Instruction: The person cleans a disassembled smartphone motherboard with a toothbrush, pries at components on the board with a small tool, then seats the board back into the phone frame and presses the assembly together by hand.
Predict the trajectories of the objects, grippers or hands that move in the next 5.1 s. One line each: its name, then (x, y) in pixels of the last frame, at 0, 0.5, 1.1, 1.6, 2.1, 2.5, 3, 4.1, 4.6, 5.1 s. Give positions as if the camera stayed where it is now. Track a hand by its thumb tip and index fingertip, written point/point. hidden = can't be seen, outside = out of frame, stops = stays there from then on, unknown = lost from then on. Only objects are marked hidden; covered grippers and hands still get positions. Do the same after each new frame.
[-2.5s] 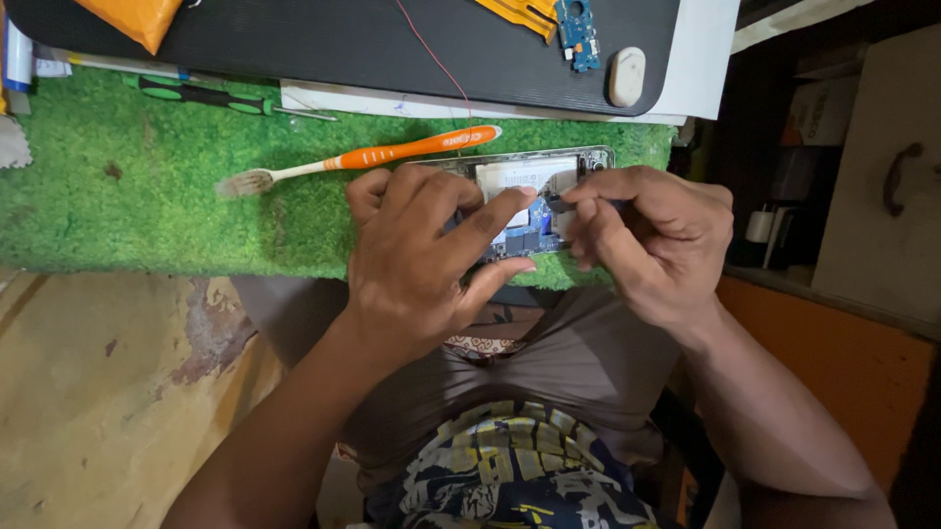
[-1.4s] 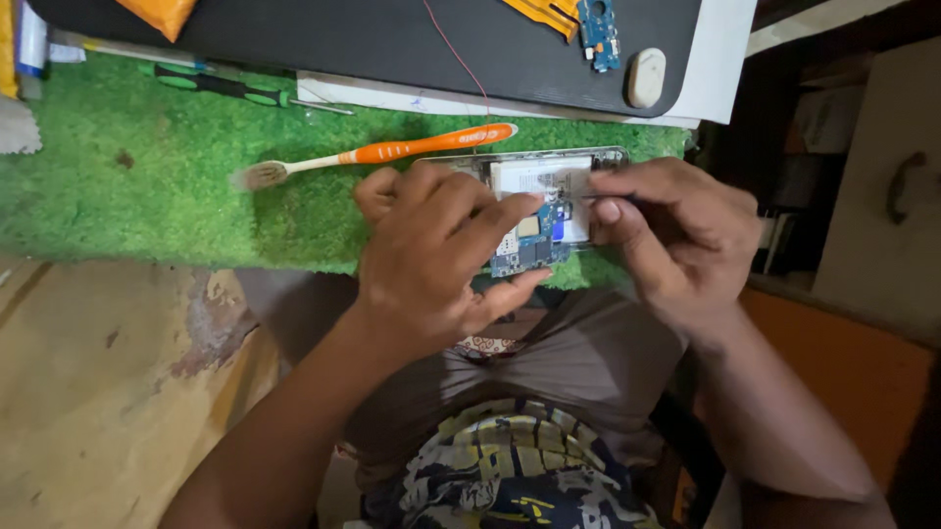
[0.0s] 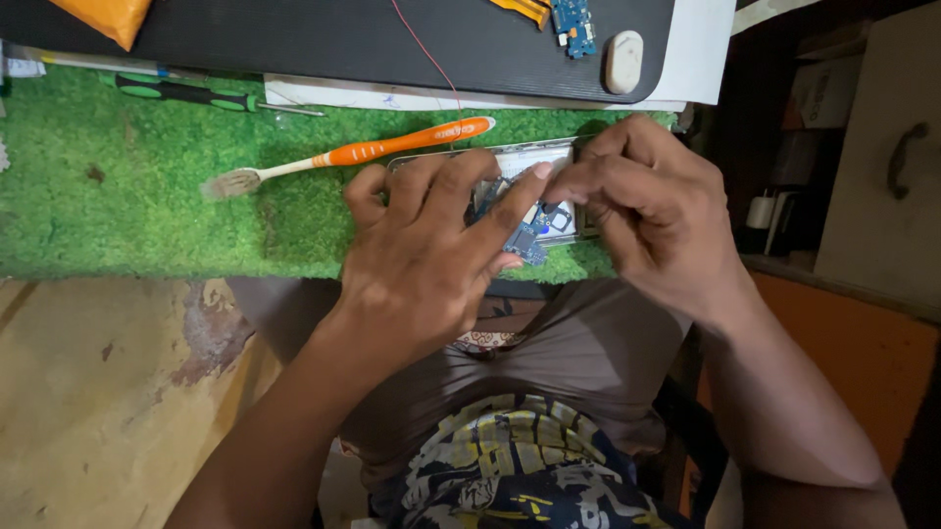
small pry tool with flat metal blade: (554, 203) (556, 202) (554, 203) (552, 205) (553, 203) (555, 203) (555, 203) (558, 210) (558, 207) (586, 176)
left hand: (514, 256)/(541, 173) (515, 255)/(539, 168) (511, 256)/(539, 169) (514, 258)/(538, 168) (514, 259)/(538, 170) (515, 258)/(539, 169) (513, 259)/(537, 170) (512, 262)/(535, 172) (513, 261)/(538, 170) (527, 265)/(528, 188)
right hand: (600, 189)/(556, 191) (589, 192)/(559, 182) (575, 188)/(559, 182) (568, 191)/(554, 188) (573, 184)/(561, 187) (571, 183)/(559, 188) (570, 184)/(562, 186) (585, 203)/(562, 191) (582, 202)/(562, 193) (586, 176)/(601, 161)

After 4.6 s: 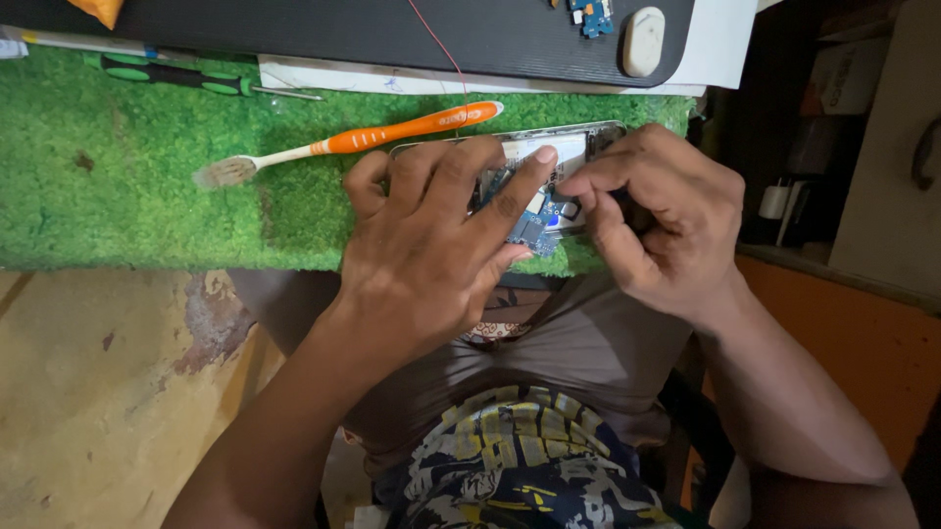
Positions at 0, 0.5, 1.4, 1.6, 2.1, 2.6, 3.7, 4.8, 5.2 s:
small pry tool with flat metal blade: (568, 197) (598, 165) (559, 213) stops
left hand: (520, 253)/(548, 158) (535, 257)/(538, 177) (539, 264)/(521, 181) stops
right hand: (593, 192)/(573, 182) (598, 165)/(614, 149) (562, 228)/(573, 235) (553, 228)/(567, 232) (559, 230)/(567, 232) (556, 243)/(553, 236) (558, 242)/(555, 232) (552, 232)/(562, 235) (549, 236)/(561, 232)

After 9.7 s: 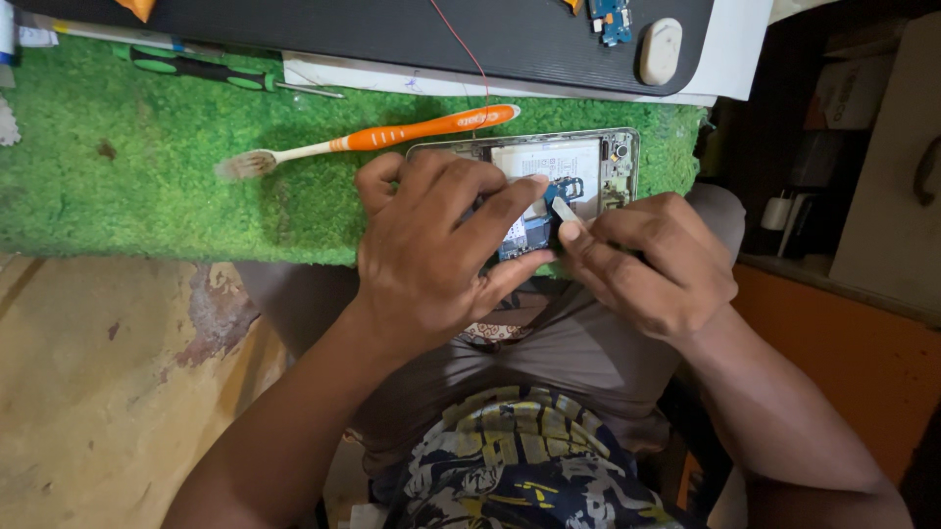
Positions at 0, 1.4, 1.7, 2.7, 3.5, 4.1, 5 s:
small pry tool with flat metal blade: (568, 215) (582, 202) (582, 202) (583, 207) (580, 212) (578, 216) (587, 215)
right hand: (560, 230)/(578, 238) (572, 213)/(590, 220) (572, 217)/(595, 228) (601, 206)/(598, 191) (601, 204)/(593, 199) (592, 207)/(587, 202) (606, 204)/(600, 199)

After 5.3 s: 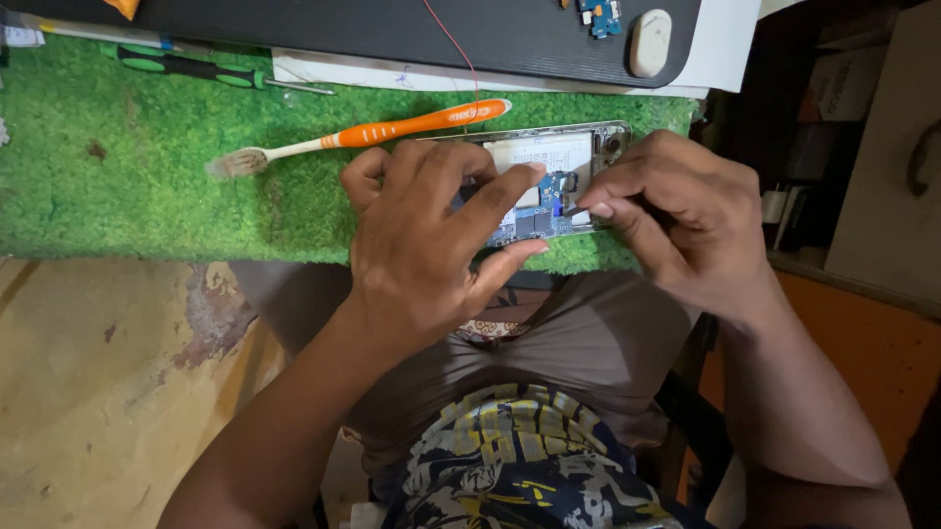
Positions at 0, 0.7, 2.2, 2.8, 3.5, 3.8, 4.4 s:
blue smartphone motherboard: (535, 210) (535, 211) (533, 211) (535, 210) (534, 210) (543, 238) (543, 218)
small pry tool with flat metal blade: (578, 209) (573, 211) (574, 208) (585, 207) (621, 173) (633, 154) (577, 200)
left hand: (542, 253)/(534, 170) (542, 253)/(534, 170) (541, 254)/(533, 172) (543, 255)/(533, 171) (544, 259)/(531, 162) (563, 281)/(548, 197) (546, 264)/(549, 183)
right hand: (596, 199)/(589, 195) (593, 202)/(585, 197) (594, 202)/(591, 194) (603, 200)/(597, 194) (632, 168)/(637, 161) (650, 149)/(659, 142) (597, 200)/(597, 188)

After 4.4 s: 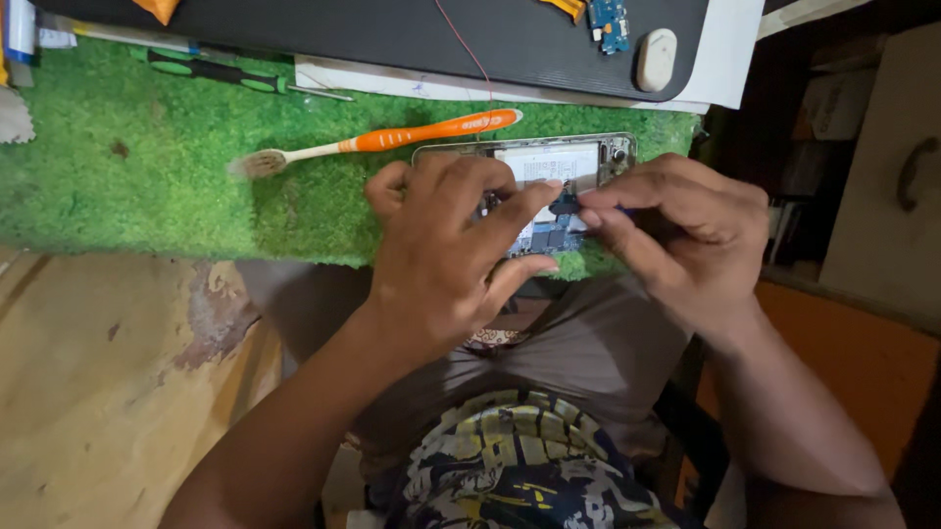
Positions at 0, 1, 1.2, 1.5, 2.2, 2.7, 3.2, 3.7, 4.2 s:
small pry tool with flat metal blade: (581, 209) (558, 214) (548, 216) stops
right hand: (601, 209)/(601, 197) (578, 223)/(592, 216) (562, 227)/(575, 217) (548, 254)/(562, 227) (566, 242)/(562, 215) stops

